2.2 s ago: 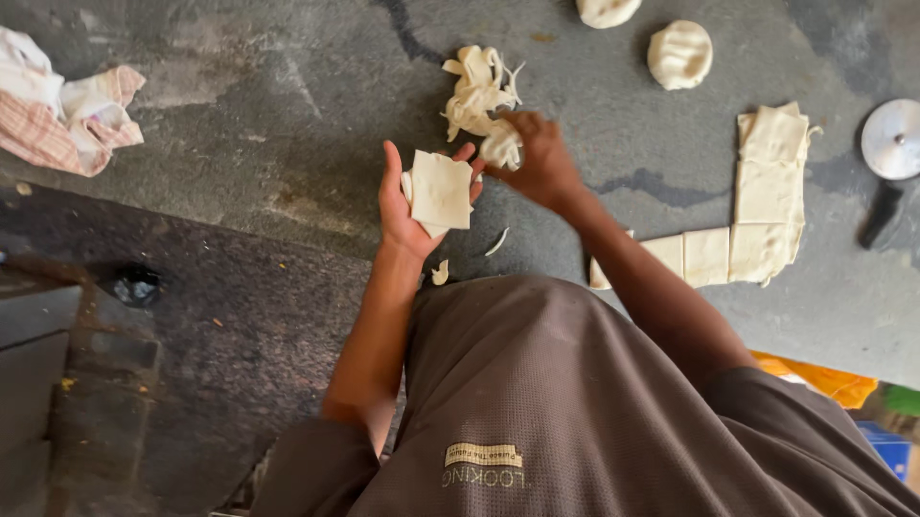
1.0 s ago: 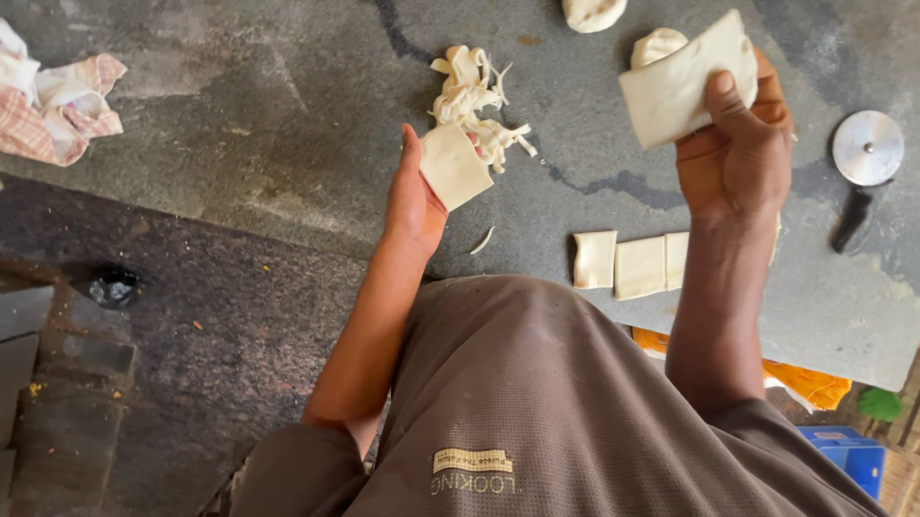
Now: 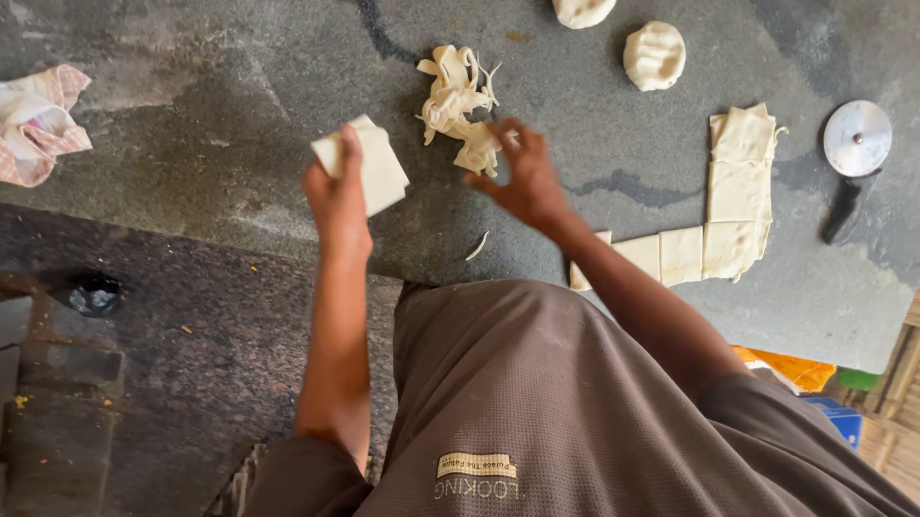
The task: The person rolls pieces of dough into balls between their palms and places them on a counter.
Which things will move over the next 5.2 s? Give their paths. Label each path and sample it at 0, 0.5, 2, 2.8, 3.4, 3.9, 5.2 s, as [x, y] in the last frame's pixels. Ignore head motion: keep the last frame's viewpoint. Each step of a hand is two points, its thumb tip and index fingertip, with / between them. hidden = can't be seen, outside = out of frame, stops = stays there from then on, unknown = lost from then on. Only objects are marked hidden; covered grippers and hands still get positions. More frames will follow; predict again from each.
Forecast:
first dough portion (stacked squares, rounded): [368, 167] [401, 129] [530, 169] [538, 178] [635, 125] [568, 140] [614, 165]
pile of dough trimmings: [457, 95] [451, 77] [463, 117] stops
left hand: [350, 135]/[366, 141] [349, 96]/[401, 91] [493, 109]/[548, 128] [506, 126]/[543, 143] [622, 144]/[617, 109] [550, 141]/[536, 138] [640, 181]/[603, 151]
right hand: [483, 168]/[493, 125] [464, 146]/[454, 103] [563, 160]/[568, 138] [560, 176]/[564, 149] [707, 95]/[640, 119] [596, 131]/[597, 109] [661, 103]/[636, 135]

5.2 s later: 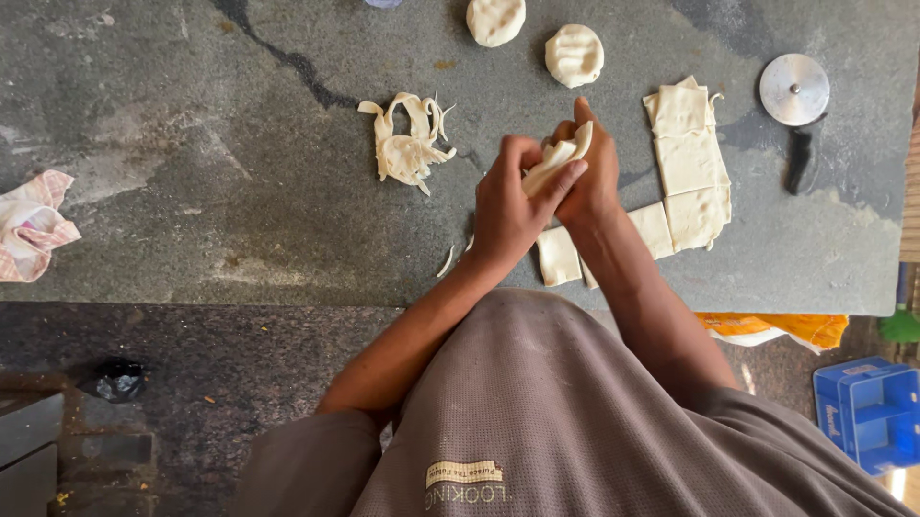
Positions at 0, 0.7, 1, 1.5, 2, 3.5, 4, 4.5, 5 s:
first dough portion (stacked squares, rounded): [555, 161] [513, 158] [522, 125] [504, 171] [570, 133] [526, 171] [509, 201] [402, 168] [371, 212]
left hand: [575, 171]/[538, 150] [441, 124]/[450, 118] [477, 92]/[515, 62] [426, 88]/outside [473, 107]/outside [541, 171]/[519, 122] [536, 196]/[505, 182] [424, 144]/[409, 156] [387, 185]/[377, 195]
right hand: [588, 96]/[571, 129] [525, 91]/[508, 105] [542, 66]/[533, 70] [513, 197]/[513, 132] [548, 129]/[572, 71] [520, 185]/[506, 149] [518, 208]/[504, 193] [548, 241]/[521, 213] [453, 147]/[446, 129]

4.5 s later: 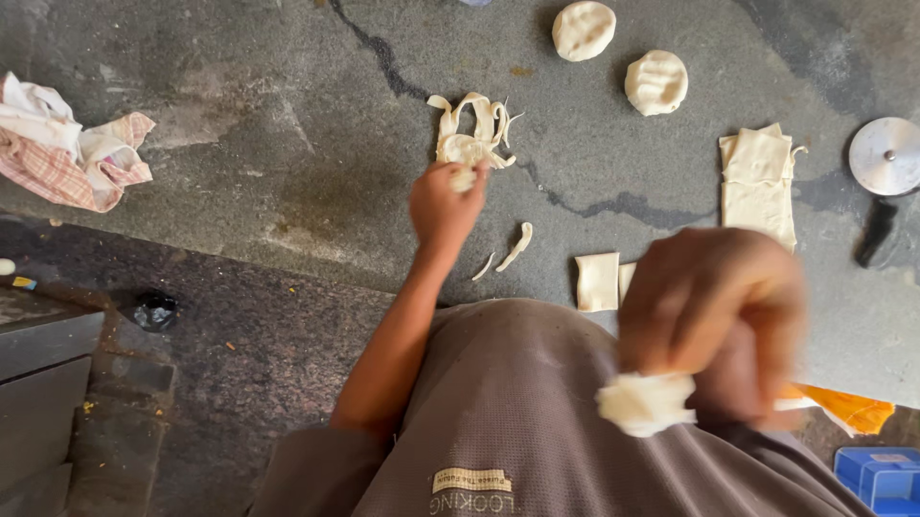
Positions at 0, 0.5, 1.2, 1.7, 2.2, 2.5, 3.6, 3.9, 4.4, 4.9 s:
first dough portion (stacked squares, rounded): [460, 181] [424, 221] [519, 237] [527, 260] [438, 216] [495, 213] [618, 195] [598, 185] [602, 207] [607, 107]
second dough portion (stacked squares, rounded): [628, 281] [628, 281] [628, 281] [628, 281] [628, 281] [628, 281] [628, 281] [628, 281] [628, 281] [687, 282]
left hand: [485, 161]/[469, 169] [443, 197]/[432, 205] [537, 248]/[505, 166] [536, 253]/[536, 215] [401, 197]/[431, 170] [453, 180]/[507, 159] [418, 164]/[421, 158] [438, 164]/[430, 159] [621, 210]/[602, 177] [626, 232]/[597, 214]
right hand: [605, 288]/[581, 254] [515, 169]/[511, 151] [521, 251]/[508, 242] [537, 300]/[528, 288] [522, 188]/[545, 141] [482, 222]/[482, 191] [625, 136]/[628, 127] [605, 144]/[617, 149] [739, 190]/[756, 228] [641, 266]/[643, 236]

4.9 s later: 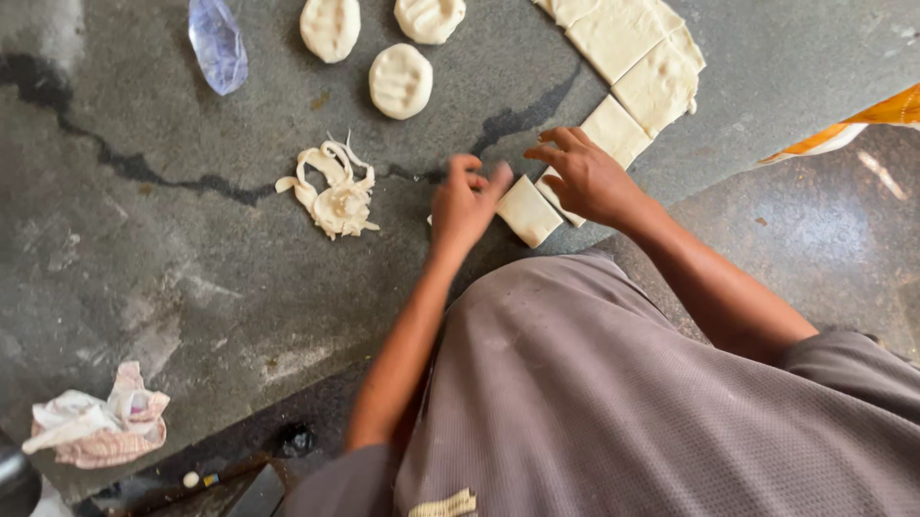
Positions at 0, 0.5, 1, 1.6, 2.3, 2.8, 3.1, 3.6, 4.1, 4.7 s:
second dough portion (stacked squares, rounded): [566, 195] [650, 55] [587, 167] [549, 179] [322, 277] [307, 265] [339, 270] [351, 266] [336, 293] [336, 293]
pile of dough trimmings: [332, 191] [332, 191] [332, 191] [332, 191] [332, 191] [297, 216] [276, 248] [307, 198] [320, 175] [296, 245]
small thick dough square: [528, 211] [503, 216] [491, 222] [436, 192] [457, 206] stops
left hand: [502, 166]/[474, 160] [496, 221]/[475, 206] [486, 218]/[466, 198] [422, 171]/[400, 158] [288, 277]/[305, 255] [274, 260]/[304, 223] [306, 253]/[332, 227] [363, 241]/[344, 233] [364, 168]/[369, 161] [381, 182]/[369, 163]
right hand: [544, 184]/[526, 154] [641, 93]/[635, 76] [605, 208]/[616, 201] [542, 173]/[547, 137] [386, 196]/[378, 193] [339, 189]/[313, 167] [374, 261]/[308, 242] [363, 201]/[328, 174] [378, 163]/[365, 152] [385, 246]/[371, 230]

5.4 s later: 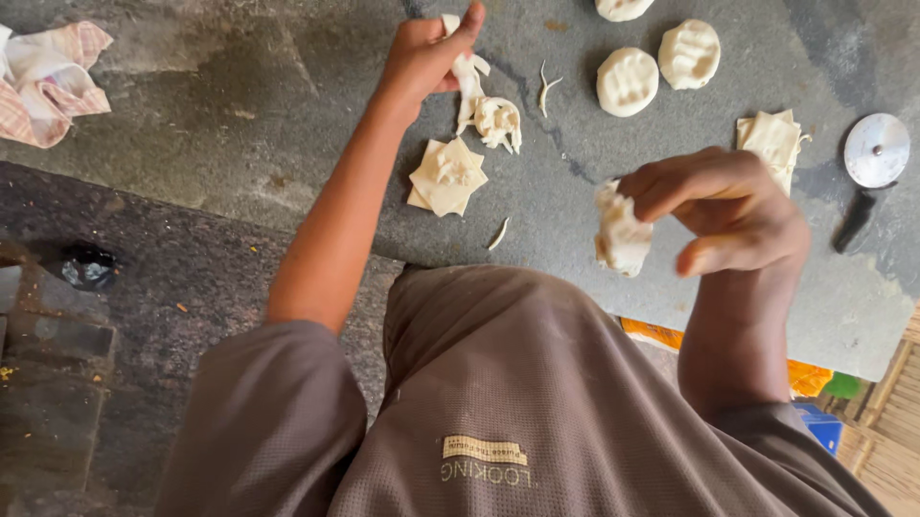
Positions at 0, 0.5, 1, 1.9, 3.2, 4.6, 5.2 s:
second dough portion (stacked squares, rounded): [447, 177] [447, 177] [447, 177] [512, 137] [554, 140] [701, 170] [732, 154]
left hand: [470, 11]/[462, 50] [371, 128]/[366, 128] [390, 138]/[386, 136] [491, 131]/[490, 135] [511, 117]/[509, 101] [607, 26]/outside [635, 38]/outside
right hand: [688, 269]/[641, 235] [487, 172]/[491, 149] [460, 222]/[442, 190] [551, 131]/[545, 120] [554, 221]/[543, 171] [687, 177]/[725, 109] [704, 157]/[759, 102]

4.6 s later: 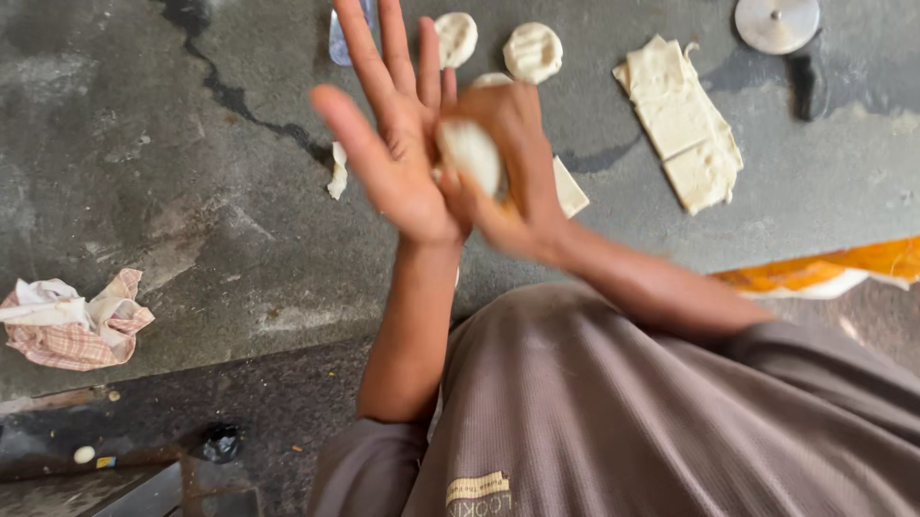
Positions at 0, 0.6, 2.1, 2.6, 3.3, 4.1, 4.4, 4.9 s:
second dough portion (stacked squares, rounded): [469, 155] [493, 127] [454, 229] [496, 211] [499, 227] [527, 121] stops
flat dough square: [678, 121] [678, 121] [678, 121] [678, 121] [678, 121] [678, 121] [693, 98] [517, 203]
left hand: [331, 122]/[363, 32] [362, 113]/[385, 22] [300, 161]/[318, 118] [303, 272]/[294, 269] [376, 220]/[364, 215] [513, 110]/[503, 120] [503, 181]/[494, 189] [457, 177]/[486, 187]
right hand: [449, 169]/[447, 112] [453, 150]/[458, 96] [438, 258]/[424, 228] [480, 241]/[461, 215] [484, 211]/[481, 212] [675, 105]/[711, 87] [657, 127]/[676, 117] [569, 190]/[566, 173]

